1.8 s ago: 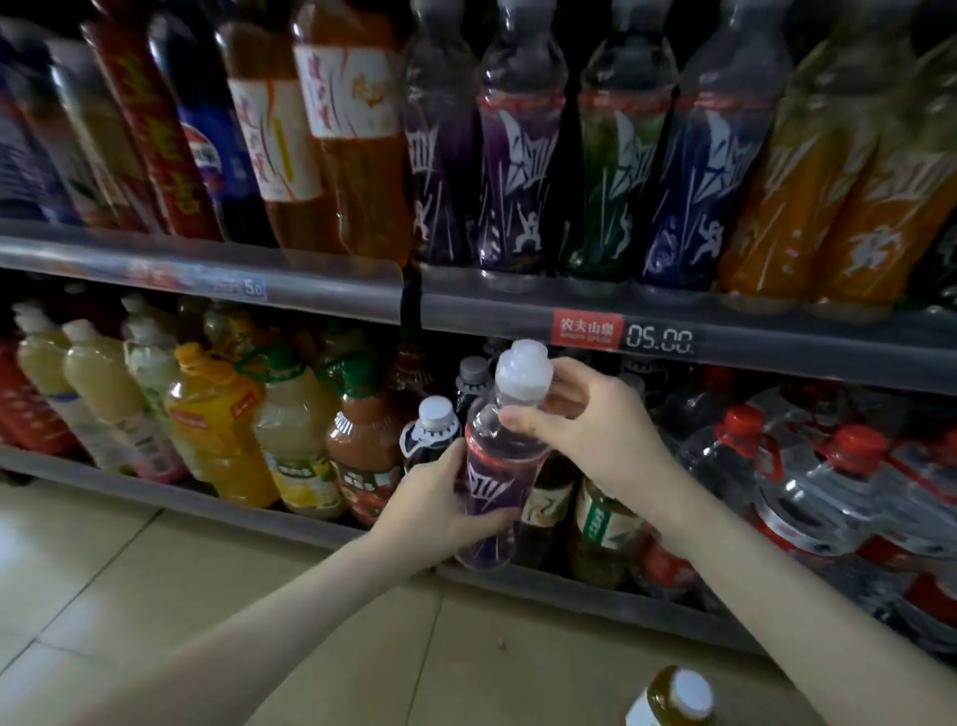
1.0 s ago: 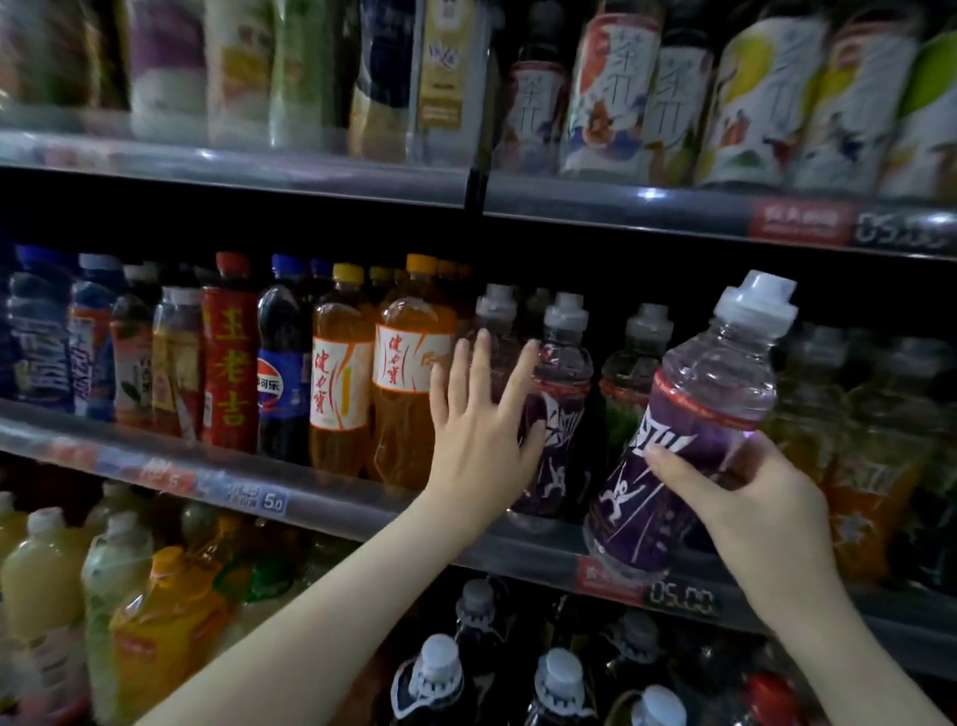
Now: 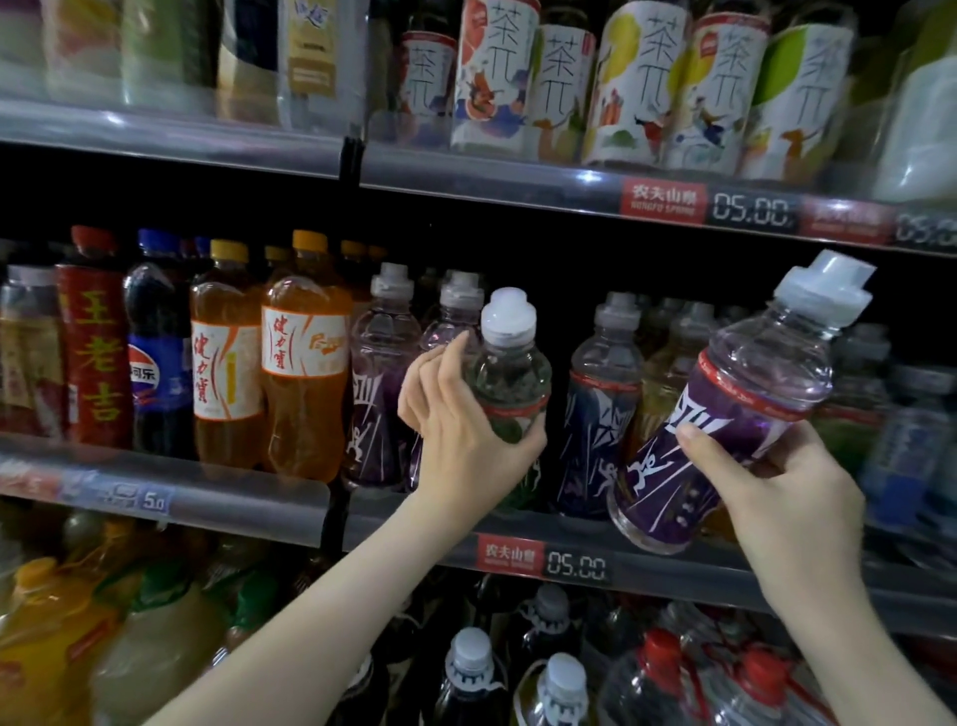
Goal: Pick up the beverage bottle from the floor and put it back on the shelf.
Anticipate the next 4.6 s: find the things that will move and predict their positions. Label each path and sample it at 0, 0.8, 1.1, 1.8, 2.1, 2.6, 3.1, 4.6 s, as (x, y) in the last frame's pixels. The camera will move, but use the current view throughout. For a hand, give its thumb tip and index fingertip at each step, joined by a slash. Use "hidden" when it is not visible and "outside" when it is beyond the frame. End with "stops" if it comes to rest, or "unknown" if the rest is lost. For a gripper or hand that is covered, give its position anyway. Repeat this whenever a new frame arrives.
purple sports drink bottle: (733, 407) (685, 416) (652, 413) (640, 423) (648, 427) (660, 432) (750, 436) (741, 437)
green sports drink bottle: (505, 397) (546, 400) (550, 373) (515, 381) stops
left hand: (541, 412)/(471, 334) (568, 432)/(516, 334) (566, 403)/(518, 325) (506, 402)/(488, 346) (475, 427)/(460, 350) (493, 434)/(479, 350) (629, 426)/(573, 335) (597, 391)/(563, 365)
right hand: (685, 430)/(714, 423) (642, 436)/(673, 429) (615, 429)/(648, 417) (610, 436)/(638, 428) (614, 441)/(642, 432) (623, 447)/(650, 440) (701, 453)/(735, 446) (689, 453)/(721, 441)

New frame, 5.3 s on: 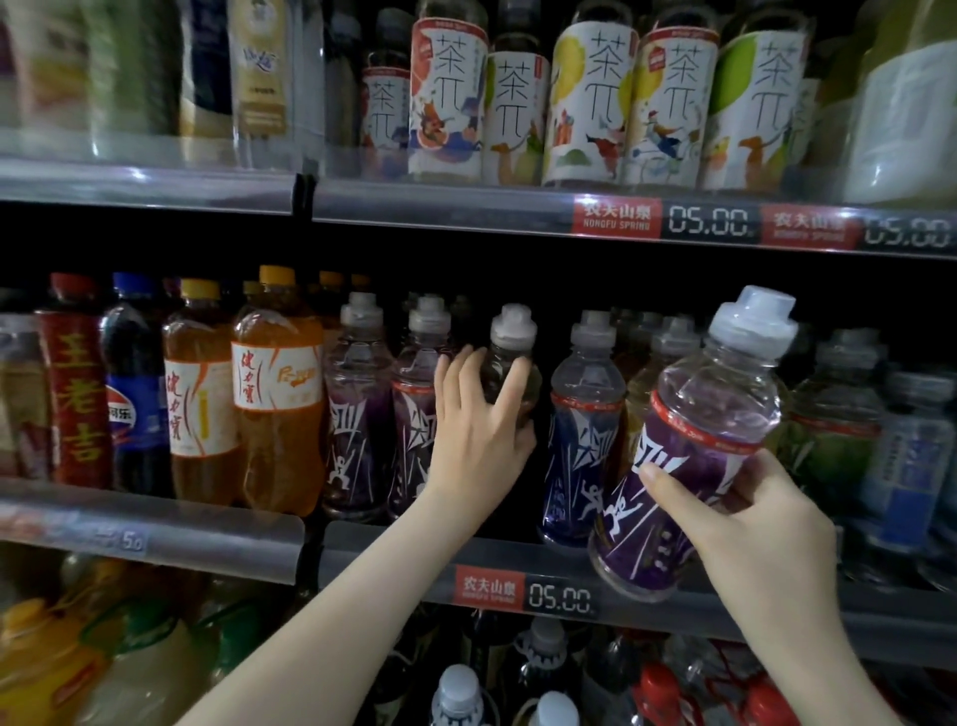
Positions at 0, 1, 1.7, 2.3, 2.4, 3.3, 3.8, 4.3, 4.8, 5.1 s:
purple sports drink bottle: (691, 449) (491, 406) (422, 409) (440, 417) stops
green sports drink bottle: (508, 392) (258, 416) (257, 422) (401, 460) (461, 469) outside outside outside outside outside
orange sports drink bottle: (738, 451) (738, 451) (738, 451) (738, 451) (738, 451) (738, 451) (823, 444) (818, 435) (836, 394) (836, 394)
small clear bottle with blue label: (905, 464) (905, 464) (905, 464) (905, 464) (905, 464) (905, 464) (905, 464) (905, 464) (905, 464) outside
left hand: (515, 421)/(511, 357) (299, 393)/(227, 343) (302, 397)/(233, 346) (446, 430)/(389, 362) (504, 432)/(449, 363) (769, 455)/(745, 352) (803, 478)/(804, 371) (781, 464)/(749, 357) (951, 488)/outside outside
right hand: (640, 472)/(677, 466) (440, 437)/(480, 410) (390, 420)/(430, 402) (432, 446)/(437, 394) (461, 494)/(470, 411) outside outside outside outside outside

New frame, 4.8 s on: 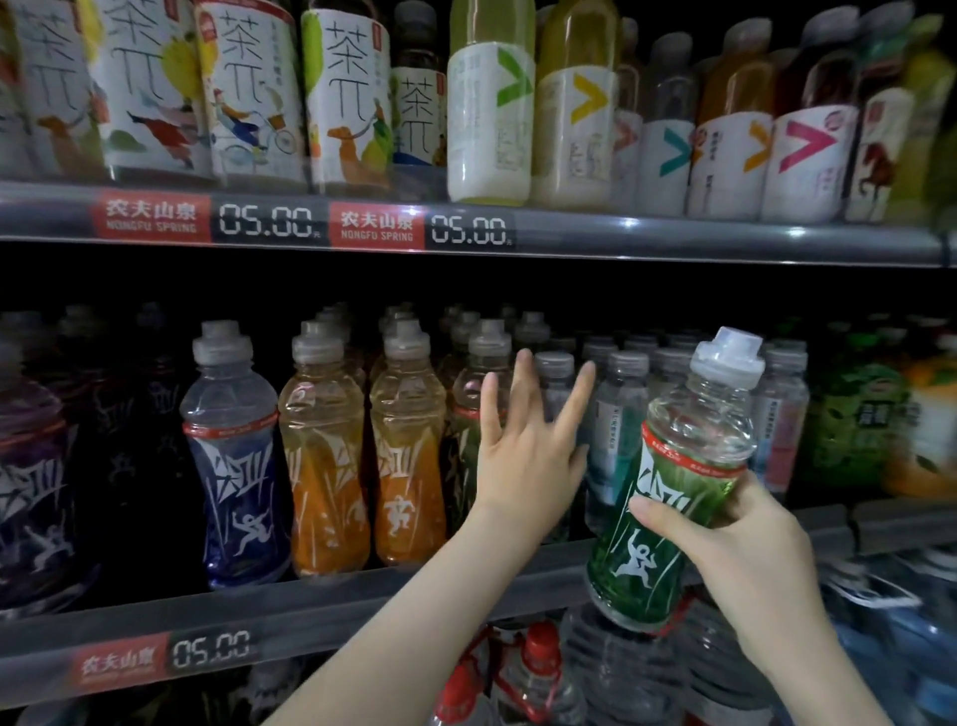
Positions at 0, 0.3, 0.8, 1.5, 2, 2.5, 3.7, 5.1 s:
green sports drink bottle: (673, 482) (734, 476) (699, 440) (543, 430) (551, 428) (546, 430) (557, 501) (557, 501)
small clear bottle with blue label: (555, 386) (584, 412) (457, 454) (289, 497) (292, 507) (346, 492) (928, 418) (864, 396)
small clear bottle with white and dark label: (670, 425) (670, 425) (670, 425) (670, 425) (670, 425) (670, 425) (670, 425) (688, 445)
left hand: (575, 452)/(571, 369) (588, 473)/(601, 391) (521, 487)/(455, 407) (394, 495)/(288, 375) (398, 491)/(299, 375) (443, 462)/(359, 328) (636, 448)/(625, 380) (587, 414)/(610, 369)
right hand: (626, 506)/(664, 476) (679, 501)/(723, 471) (623, 471)/(669, 439) (506, 444)/(584, 385) (486, 484)/(580, 425) (484, 480)/(569, 418) (835, 435)/(902, 423) (668, 427)/(706, 367)

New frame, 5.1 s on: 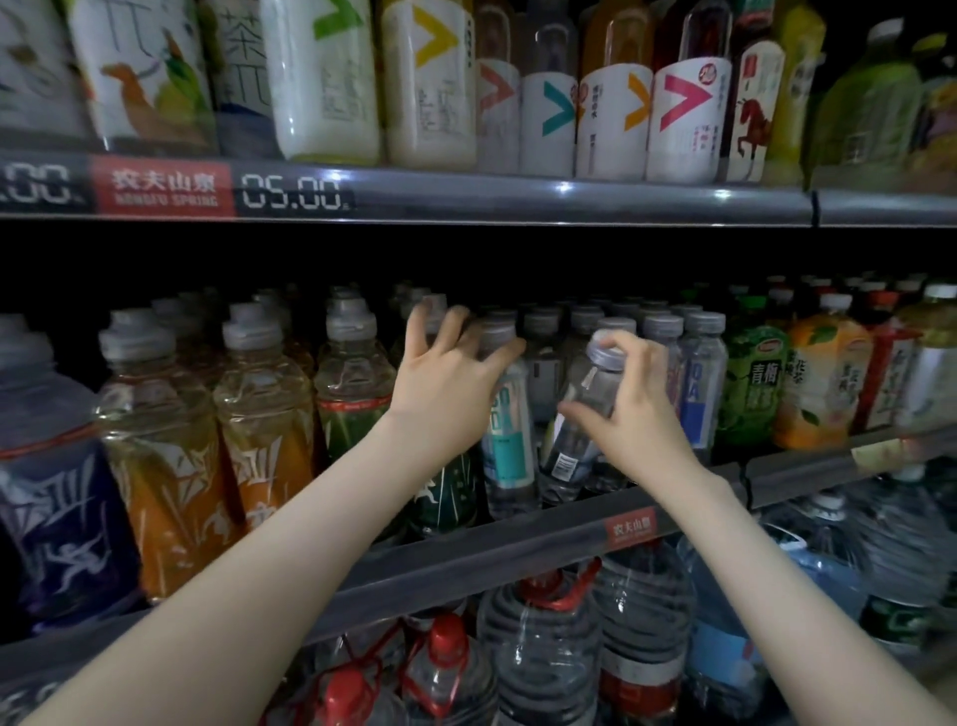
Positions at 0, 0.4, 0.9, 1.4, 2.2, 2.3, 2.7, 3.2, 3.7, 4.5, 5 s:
small clear bottle with white and dark label: (583, 419) (599, 418) (617, 427) (824, 378) (729, 391) (686, 388) (639, 396) stops
small clear bottle with pink and white label: (610, 388) (610, 388) (610, 388) (611, 410) (563, 379) (549, 374) (504, 382) (485, 410) (447, 420) (468, 455) (523, 454)
small clear bottle with pink label: (664, 352) (664, 352) (664, 352) (664, 352) (664, 352) (664, 352) (664, 352) (665, 401) (699, 399) (699, 392) (666, 399)
left hand: (480, 395)/(502, 346) (523, 418)/(526, 320) (525, 413)/(550, 333) (639, 373)/(616, 311) (593, 371)/(534, 260) (578, 356)/(513, 240) (532, 348)/(463, 235) (497, 357)/(430, 270) (466, 374)/(390, 276) (486, 413)/(417, 309) (550, 414)/(485, 311)
right hand: (561, 402)/(597, 338) (598, 393)/(630, 336) (594, 435)/(642, 357) (758, 401)/(867, 313) (644, 395)/(713, 315) (613, 389)/(663, 312) (591, 379)/(628, 302) (647, 387)/(663, 309) (675, 404)/(719, 349) (674, 383)/(715, 342) (649, 402)/(693, 334)

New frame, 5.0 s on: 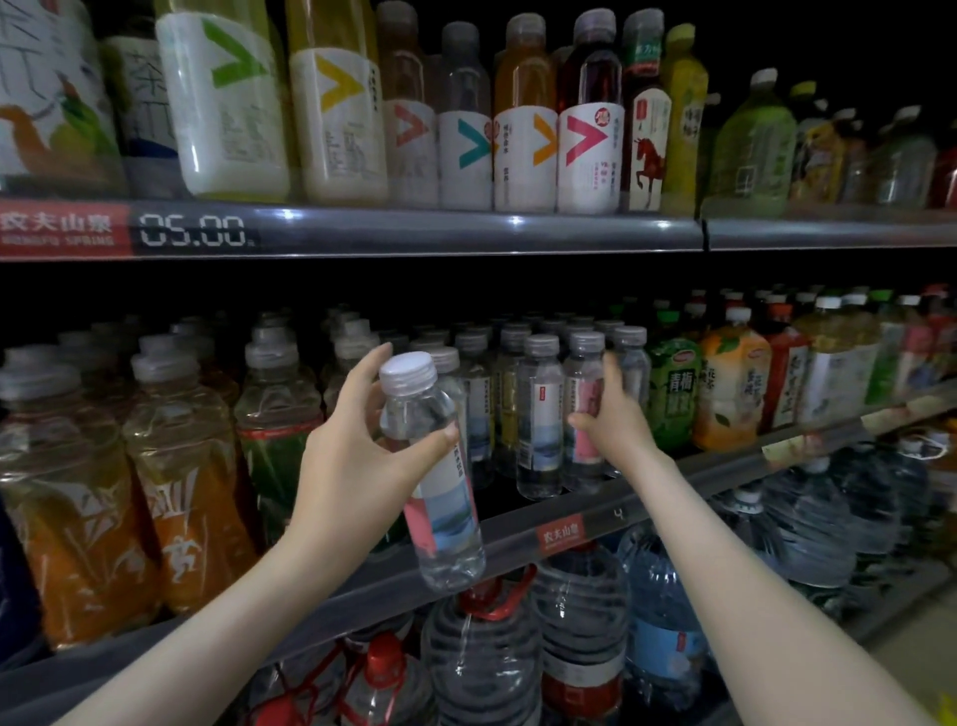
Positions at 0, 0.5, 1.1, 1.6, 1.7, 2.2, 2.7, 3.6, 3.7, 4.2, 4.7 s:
small clear bottle with blue label: (632, 374) (638, 400) (707, 409) (561, 420) (532, 423) (659, 389) (639, 395) (635, 388) stops
small clear bottle with white and dark label: (541, 416) (541, 416) (541, 416) (541, 416) (541, 416) (541, 416) (541, 416) (541, 416) (541, 416) (498, 413) (504, 426)
small clear bottle with pink and white label: (432, 472) (466, 468) (467, 469) (386, 512) (355, 520) (411, 510) (486, 462) (611, 400) stops
small clear bottle with pink label: (585, 410) (557, 412) (557, 412) (557, 412) (557, 412) (557, 412) (557, 412) (557, 412) (557, 412) (556, 384) (567, 389)
left hand: (456, 433)/(394, 338) (481, 426)/(417, 329) (477, 435)/(414, 345) (407, 465)/(329, 367) (377, 470)/(297, 366) (431, 451)/(357, 358) (508, 406)/(446, 327) (452, 484)/(434, 398) (452, 479)/(434, 399) (464, 477)/(440, 398) (468, 492)/(431, 418)
right hand: (572, 414)/(610, 349) (603, 387)/(656, 359) (655, 420)/(692, 419) (530, 442)/(563, 431) (505, 444)/(540, 434) (631, 398)/(667, 385) (607, 414)/(674, 382) (588, 422)/(619, 407) (585, 425)/(615, 413) (482, 464)/(513, 387) (510, 470)/(540, 391)

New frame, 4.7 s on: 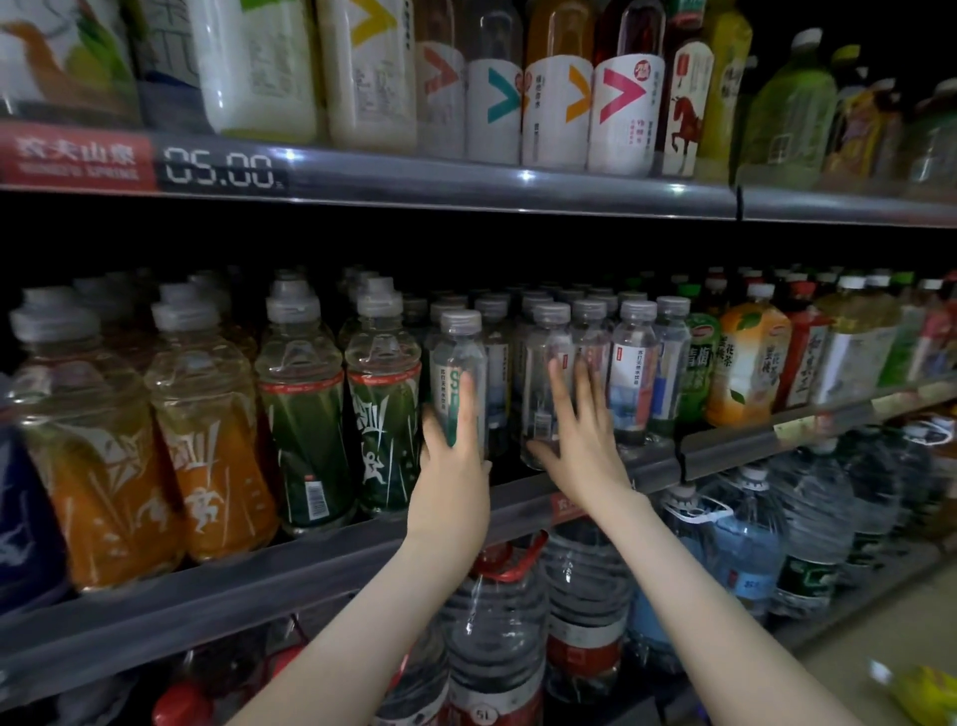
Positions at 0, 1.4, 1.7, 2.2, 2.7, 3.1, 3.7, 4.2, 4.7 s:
left hand: (488, 455)/(457, 379) outside outside outside unknown
right hand: (528, 437)/(564, 357) outside outside outside unknown

